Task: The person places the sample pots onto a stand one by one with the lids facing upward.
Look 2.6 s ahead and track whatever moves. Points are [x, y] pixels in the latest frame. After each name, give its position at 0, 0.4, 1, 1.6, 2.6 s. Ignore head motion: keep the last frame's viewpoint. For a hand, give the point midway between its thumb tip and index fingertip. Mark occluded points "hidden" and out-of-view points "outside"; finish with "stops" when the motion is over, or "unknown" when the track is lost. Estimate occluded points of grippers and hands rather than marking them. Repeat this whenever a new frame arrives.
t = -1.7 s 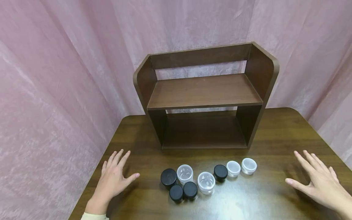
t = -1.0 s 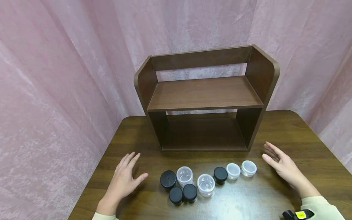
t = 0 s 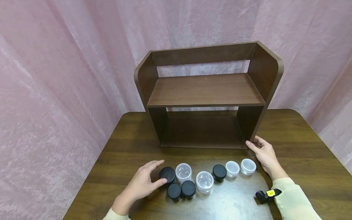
large black sample pot: [168, 176] [168, 176] [167, 176] [165, 172] [174, 139]
left hand: [165, 170] [168, 174] [168, 174] [166, 170] [174, 138]

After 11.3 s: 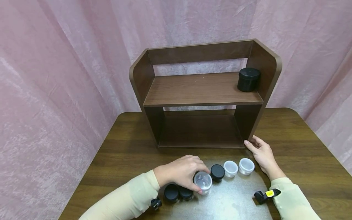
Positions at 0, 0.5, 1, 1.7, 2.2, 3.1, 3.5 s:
large clear sample pot: [203, 182] [203, 183] [204, 181] [206, 174] [208, 168] [217, 144] [226, 121]
left hand: [205, 183] [205, 183] [205, 180] [206, 173] [209, 166] [217, 139] [225, 114]

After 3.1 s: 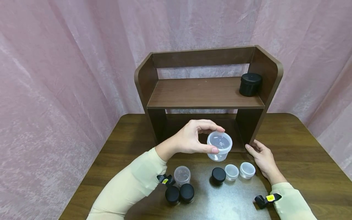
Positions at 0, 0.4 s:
large clear sample pot: [219, 146] [229, 124]
left hand: [219, 141] [228, 117]

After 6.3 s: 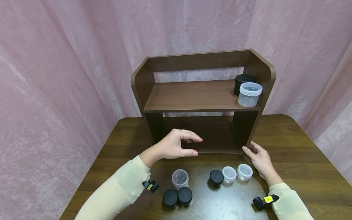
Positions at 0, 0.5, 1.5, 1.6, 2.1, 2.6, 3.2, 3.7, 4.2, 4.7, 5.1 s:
large clear sample pot: [180, 179] [180, 179] [180, 179] [180, 179] [180, 179] [181, 178] [181, 172] [185, 164] [190, 157] [195, 149] [202, 135]
left hand: [198, 147] [183, 164] [179, 177] [179, 176] [180, 176] [180, 174] [180, 169] [183, 161] [188, 155] [194, 146] [201, 132]

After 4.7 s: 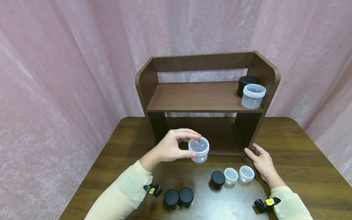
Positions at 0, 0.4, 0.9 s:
large clear sample pot: [199, 149] [206, 135] [213, 110]
left hand: [197, 146] [204, 132] [210, 107]

